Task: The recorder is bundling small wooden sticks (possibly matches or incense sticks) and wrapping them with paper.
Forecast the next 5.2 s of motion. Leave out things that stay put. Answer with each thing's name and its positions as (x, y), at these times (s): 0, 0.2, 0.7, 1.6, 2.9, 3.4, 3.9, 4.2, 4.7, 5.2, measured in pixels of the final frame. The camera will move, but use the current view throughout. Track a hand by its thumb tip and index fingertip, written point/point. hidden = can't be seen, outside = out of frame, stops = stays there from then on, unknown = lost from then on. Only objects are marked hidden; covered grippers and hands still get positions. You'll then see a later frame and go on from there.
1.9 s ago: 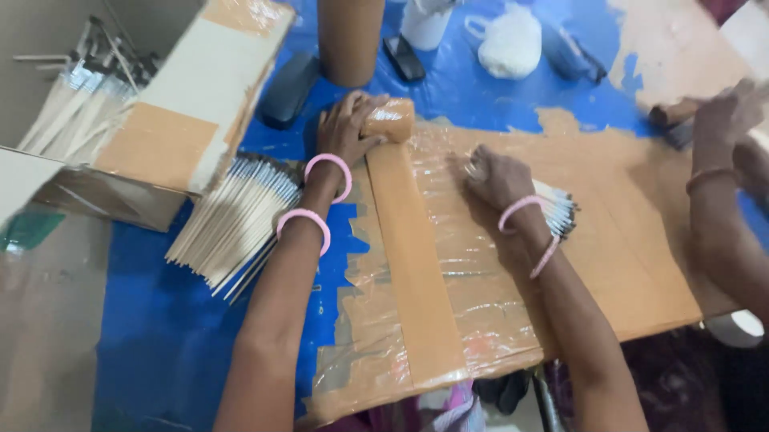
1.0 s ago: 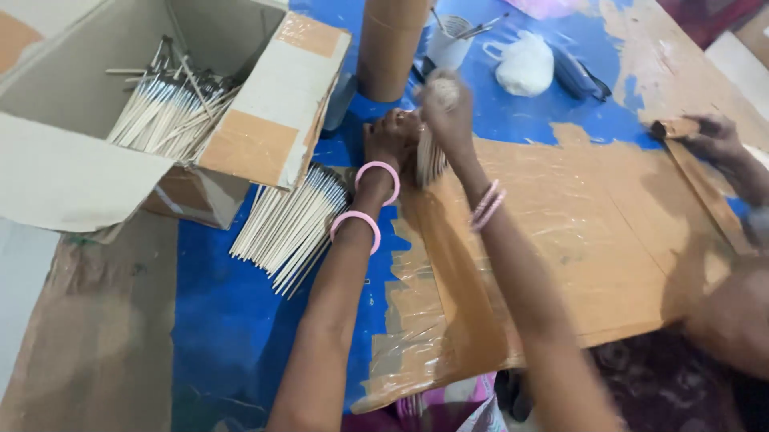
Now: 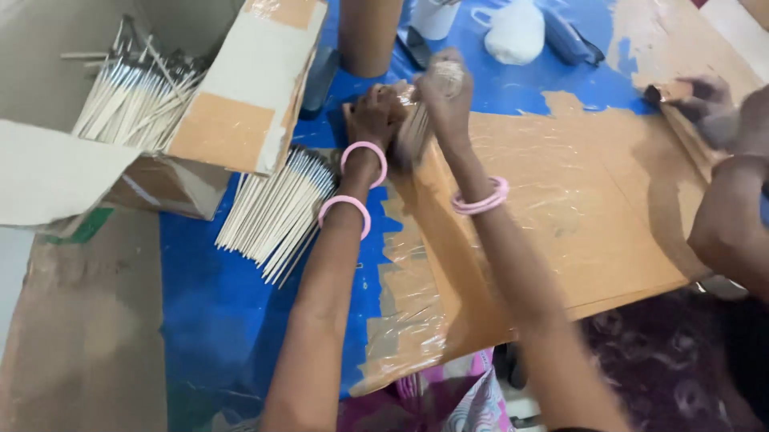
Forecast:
bundle of thin wooden brushes with dark tips: (427, 118) (449, 184) (527, 220) (526, 276) (436, 204) (423, 193) (430, 159) (581, 324) (541, 271) (500, 243)
roll of brown tape: (399, 104) (412, 97) (409, 97) (411, 102) (410, 99) (412, 98) (416, 98) (410, 102) stops
right hand: (422, 90)/(431, 86) (444, 165)/(449, 155) (515, 245)/(524, 240) (510, 276)/(516, 255) (425, 196)/(424, 193) (431, 204)/(431, 189) (423, 175)/(428, 152) (544, 317)/(540, 308) (527, 279)/(534, 273) (487, 239)/(498, 232)

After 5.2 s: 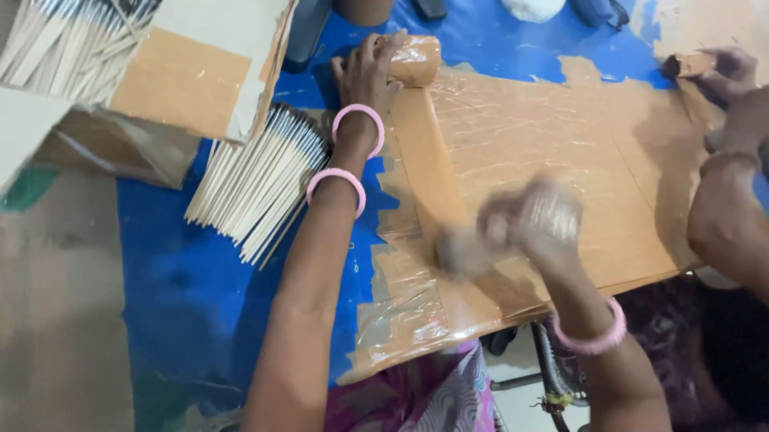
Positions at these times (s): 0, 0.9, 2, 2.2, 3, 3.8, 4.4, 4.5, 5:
bundle of thin wooden brushes with dark tips: (511, 234) (561, 308) (557, 275) (573, 277) (518, 280) (555, 375) (435, 70) (438, 103) (488, 209)
right hand: (497, 229)/(510, 221) (574, 304)/(574, 297) (545, 282)/(560, 256) (547, 278)/(557, 265) (519, 271)/(539, 267) (534, 397)/(541, 394) (429, 25)/(442, 21) (439, 60)/(450, 56) (490, 193)/(489, 189)

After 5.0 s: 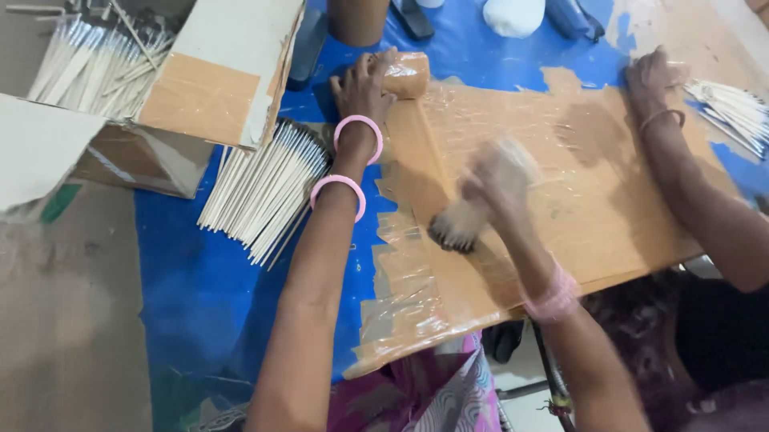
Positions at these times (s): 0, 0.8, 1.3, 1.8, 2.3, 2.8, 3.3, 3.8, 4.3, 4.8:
bundle of thin wooden brushes with dark tips: (481, 202) (467, 292) (453, 322) (568, 243) (512, 282) (417, 93) (524, 289) (414, 86) (563, 321) (524, 134)
roll of brown tape: (401, 74) (403, 65) (410, 63) (403, 68) (396, 65) (393, 70) (392, 88) (388, 66) (401, 73) (434, 68)
left hand: (387, 91)/(386, 41) (387, 91)/(388, 41) (384, 93)/(385, 40) (382, 94)/(382, 43) (383, 97)/(382, 46) (377, 91)/(380, 46) (383, 102)/(382, 56) (377, 92)/(373, 51) (383, 96)/(381, 48) (395, 100)/(397, 44)
right hand: (481, 186)/(481, 183) (455, 275)/(450, 252) (479, 356)/(454, 325) (512, 243)/(524, 233) (524, 278)/(534, 271) (411, 43)/(424, 32) (527, 283)/(534, 281) (404, 50)/(413, 49) (588, 331)/(579, 333) (468, 134)/(487, 99)

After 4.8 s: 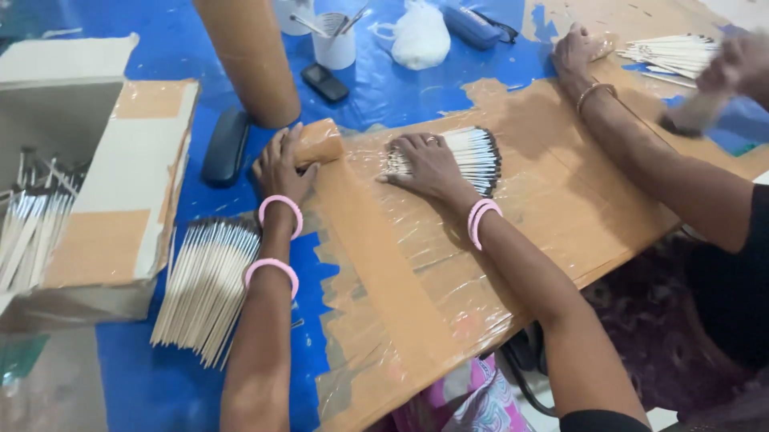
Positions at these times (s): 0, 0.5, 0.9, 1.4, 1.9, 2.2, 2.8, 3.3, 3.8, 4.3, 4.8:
bundle of thin wooden brushes with dark tips: (447, 161) (432, 168) (439, 166) (437, 165) (432, 152) (438, 161) stops
bundle of thin wooden brushes with dark tips: (207, 288) (207, 288) (212, 262) (231, 246) (245, 184) (353, 217) (346, 188) (347, 208) (417, 272) (384, 233) (389, 235)
roll of brown tape: (314, 144) (316, 148) (316, 148) (316, 148) (316, 148) (316, 148) (299, 150) (297, 142) (292, 142) (311, 136) (310, 140)
single thin wooden stick: hidden hidden hidden hidden hidden hidden hidden hidden (339, 140) (339, 140) (342, 123)
left hand: (317, 168)/(297, 125) (236, 155)/(235, 149) (224, 241)/(158, 235) (236, 270)/(201, 233) (274, 199)/(260, 189) (356, 218)/(364, 232) (315, 162)/(302, 126) (312, 158)/(299, 120) (303, 162)/(291, 121) (332, 148)/(315, 122) (342, 130)/(327, 120)
right hand: (383, 182)/(392, 145) (369, 198)/(367, 153) (369, 197)/(363, 169) (376, 193)/(370, 179) (374, 164)/(371, 146) (354, 218)/(327, 202) (326, 174)/(333, 163) (341, 183)/(347, 177) (406, 263)/(408, 257) (370, 230)/(376, 219) (355, 238)/(367, 229)

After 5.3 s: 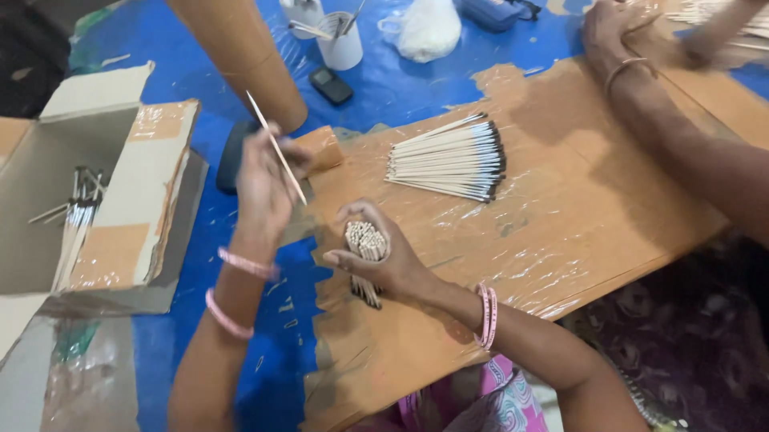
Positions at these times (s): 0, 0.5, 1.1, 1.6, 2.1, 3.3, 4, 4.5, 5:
bundle of thin wooden brushes with dark tips: (367, 258) (373, 260) (401, 226) (325, 193) (477, 408) (452, 308) (499, 265) (463, 326) (322, 183)
roll of brown tape: (316, 151) (316, 151) (329, 150) (324, 153) (337, 156) (328, 151) (319, 148) (321, 150) (319, 159)
left hand: (265, 133)/(280, 134) (331, 195)/(334, 198) (335, 169)/(312, 136) (330, 169)/(309, 140) (336, 171)/(313, 141) (328, 166)/(305, 133) (323, 171)/(299, 138) (325, 174)/(301, 141) (320, 169)/(300, 141)
right hand: (326, 261)/(337, 234) (347, 245)/(352, 228) (404, 200)/(409, 195) (303, 160)/(315, 160) (465, 386)/(463, 368) (449, 305)/(464, 300) (461, 277)/(473, 262) (457, 324)/(458, 306) (299, 144)/(310, 150)

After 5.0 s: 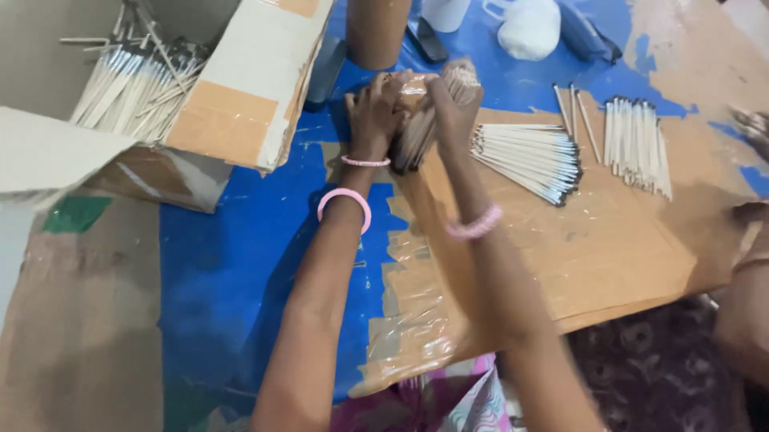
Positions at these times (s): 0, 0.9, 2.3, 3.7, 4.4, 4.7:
bundle of thin wooden brushes with dark tips: (433, 118) (417, 106) (476, 293) (424, 133) (470, 195) (460, 286)
roll of brown tape: (408, 91) (395, 83) (401, 85) (398, 83) (407, 87) (415, 85)
right hand: (431, 65)/(436, 77) (410, 72)/(419, 68) (462, 275)/(467, 268) (407, 100)/(420, 92) (469, 182)/(465, 176) (452, 201)/(449, 190)

